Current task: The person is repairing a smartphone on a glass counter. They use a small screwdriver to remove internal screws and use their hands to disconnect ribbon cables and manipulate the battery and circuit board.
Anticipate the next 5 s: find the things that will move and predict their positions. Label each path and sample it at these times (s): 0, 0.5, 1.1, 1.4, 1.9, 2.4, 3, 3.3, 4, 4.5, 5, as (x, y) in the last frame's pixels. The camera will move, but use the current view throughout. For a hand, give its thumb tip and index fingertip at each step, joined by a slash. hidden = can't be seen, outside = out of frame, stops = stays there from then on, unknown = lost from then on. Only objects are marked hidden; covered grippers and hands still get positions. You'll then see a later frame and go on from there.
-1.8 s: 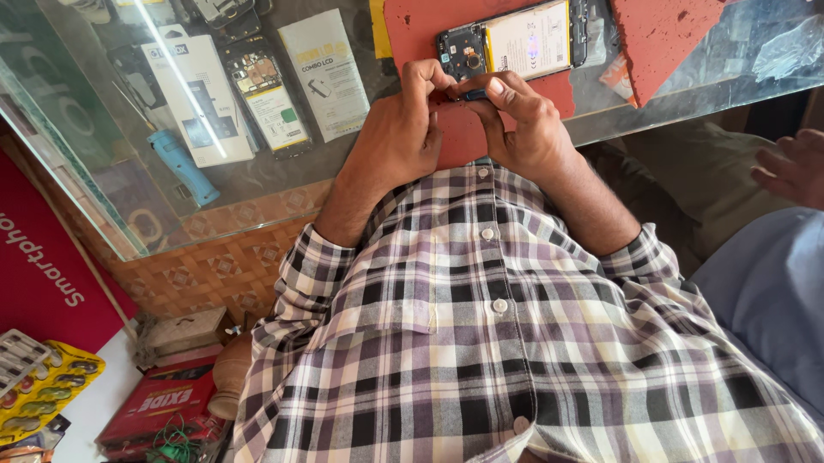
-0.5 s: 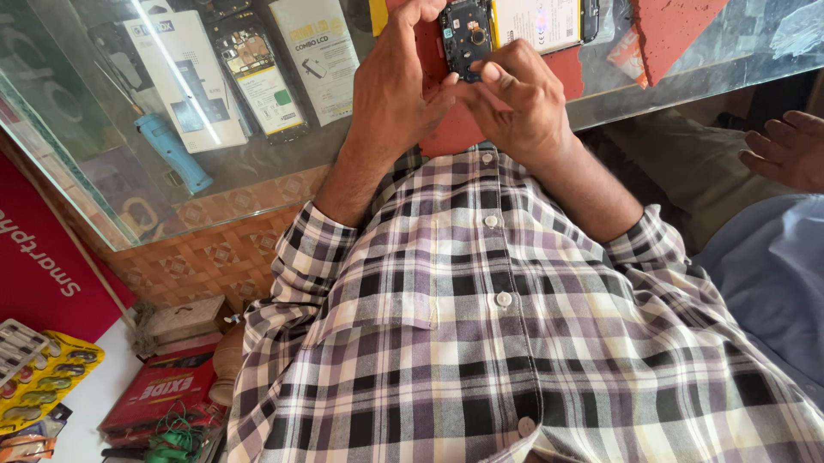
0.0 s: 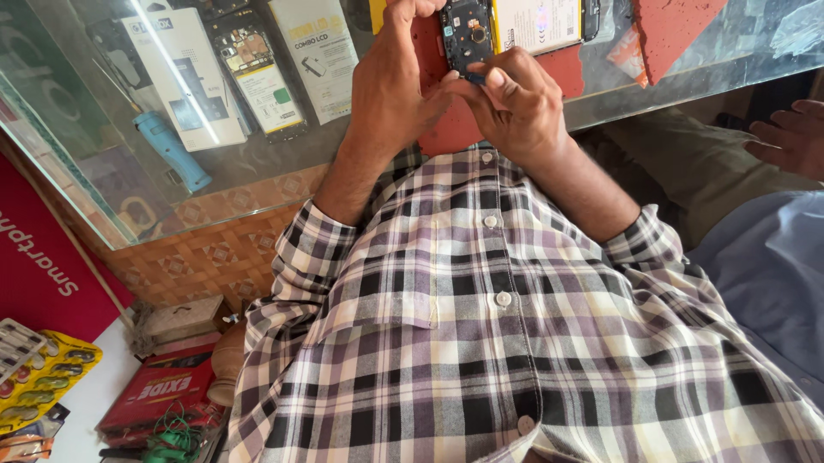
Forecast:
opened smartphone with exposed battery: (519, 24) (519, 23) (516, 24) (506, 23) (505, 32) (504, 34) (504, 38) (502, 36) (503, 24) stops
small blue screwdriver: (475, 78) (474, 77) (478, 73) (602, 5) (588, 22) (570, 24) (574, 26) (571, 25) (485, 65) (448, 76) (454, 78)
left hand: (466, 71)/(425, 5) (460, 75)/(425, 1) (454, 66)/outside (456, 64)/outside (457, 74)/(446, 6) (455, 72)/(441, 10) (451, 73)/(438, 24) (453, 74)/(436, 21) (448, 86)/(419, 6) stops
right hand: (456, 80)/(495, 64) (460, 82)/(492, 58) (470, 74)/(516, 49) (578, 25)/outside (568, 30)/(688, 3) (560, 36)/outside (558, 38)/(688, 3) (552, 38)/outside (480, 78)/(517, 43) (452, 93)/(471, 65) (436, 93)/(459, 65)

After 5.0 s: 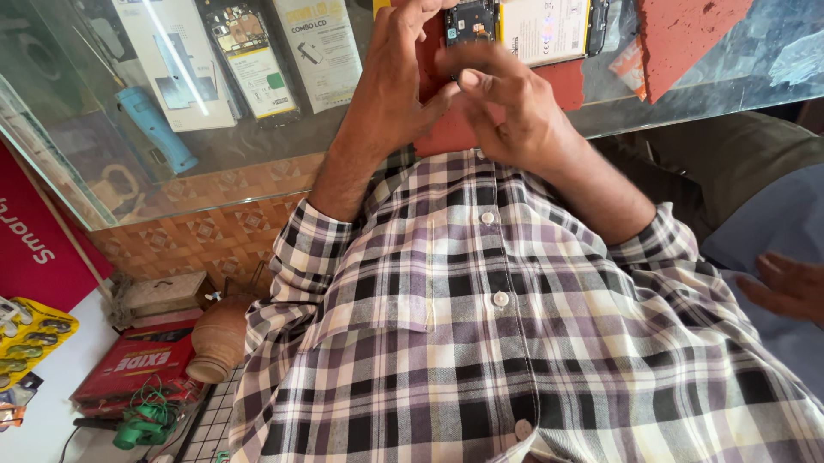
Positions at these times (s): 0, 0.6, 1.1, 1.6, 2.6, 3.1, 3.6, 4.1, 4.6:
opened smartphone with exposed battery: (524, 31) (523, 35) (521, 37) (530, 28) (506, 28) (511, 17) (505, 23) (502, 30) (486, 32)
small blue screwdriver: (469, 81) (475, 84) (585, 26) (550, 12) outside (568, 3) (557, 26) (552, 25) (525, 36)
left hand: (458, 85)/outside (452, 81)/outside (458, 89)/(440, 11) (461, 70)/(436, 2) (488, 38)/(481, 39) (506, 33)/(483, 50) (505, 39)/(479, 58) (499, 35)/(478, 58) (430, 22)/outside
right hand: (447, 93)/(476, 68) (458, 90)/(486, 69) (549, 37)/(642, 5) (525, 81)/outside (545, 7)/outside (522, 19)/(521, 0) (510, 36)/(518, 30) (522, 27)/(535, 40) (475, 106)/outside

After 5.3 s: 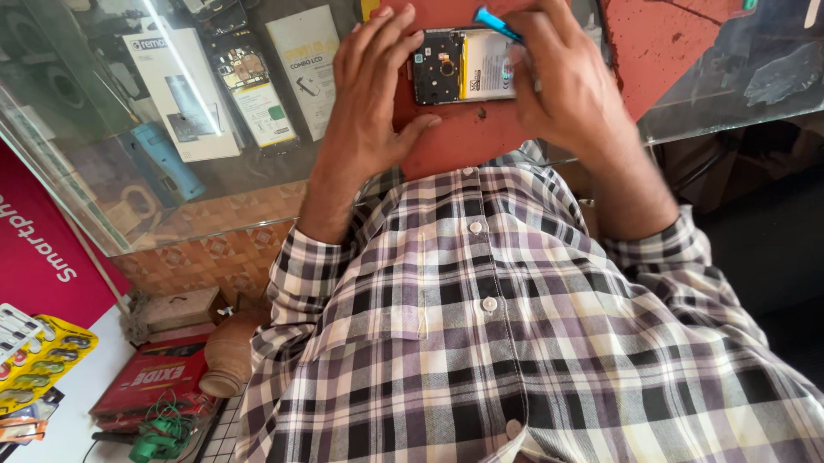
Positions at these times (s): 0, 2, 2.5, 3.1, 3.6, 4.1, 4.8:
small blue screwdriver: (500, 26) (430, 120) (417, 123) (576, 32) (500, 107) (480, 110) (478, 101)
right hand: (510, 69)/(505, 25) (420, 128)/(435, 128) (415, 127)/(419, 121) (533, 41)/(614, 39) (470, 115)/(543, 104) (453, 117)/(512, 100) (455, 108)/(511, 93)

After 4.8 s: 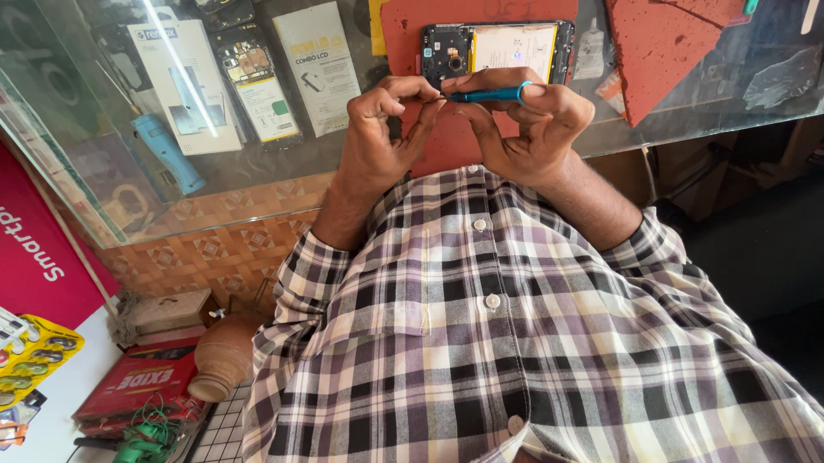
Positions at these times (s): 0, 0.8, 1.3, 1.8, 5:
small blue screwdriver: (491, 95) (447, 58) (446, 55) (460, 84) (655, 21)
left hand: (439, 107)/(397, 105) (409, 90)/(399, 61) (445, 110)/(413, 20) (435, 97)/(411, 20) unknown
right hand: (466, 103)/(527, 87) (449, 73)/(455, 53) (422, 80)/(448, 57) (415, 74)/(440, 48) (614, 49)/(707, 5)

